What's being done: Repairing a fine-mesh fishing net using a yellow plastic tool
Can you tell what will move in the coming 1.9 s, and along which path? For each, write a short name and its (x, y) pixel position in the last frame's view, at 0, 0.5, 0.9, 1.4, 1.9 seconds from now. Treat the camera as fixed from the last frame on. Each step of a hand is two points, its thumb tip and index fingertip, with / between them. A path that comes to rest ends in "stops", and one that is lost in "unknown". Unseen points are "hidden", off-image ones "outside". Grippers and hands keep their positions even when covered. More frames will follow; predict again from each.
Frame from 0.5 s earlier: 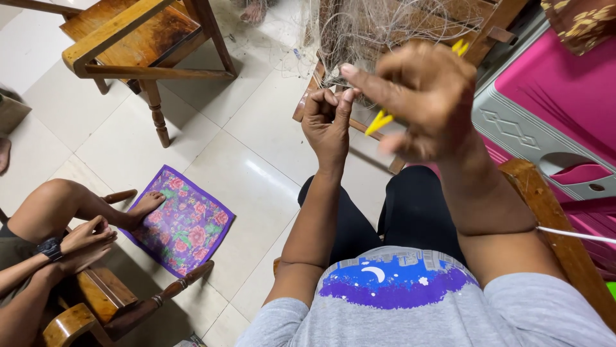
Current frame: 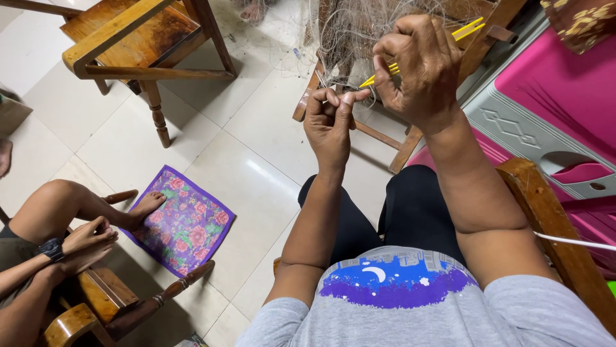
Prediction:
yellow plastic netting needle: (422, 53) (374, 89) (348, 147) (435, 181) (420, 180)
left hand: (347, 97)/(337, 106) (357, 104)/(344, 105) (355, 96)/(345, 102) (343, 89)/(330, 98) (335, 87)/(323, 96)
right hand: (381, 52)/(383, 46) (355, 109)/(343, 95) (334, 164)/(337, 166) (426, 190)/(407, 190) (411, 185)/(397, 171)

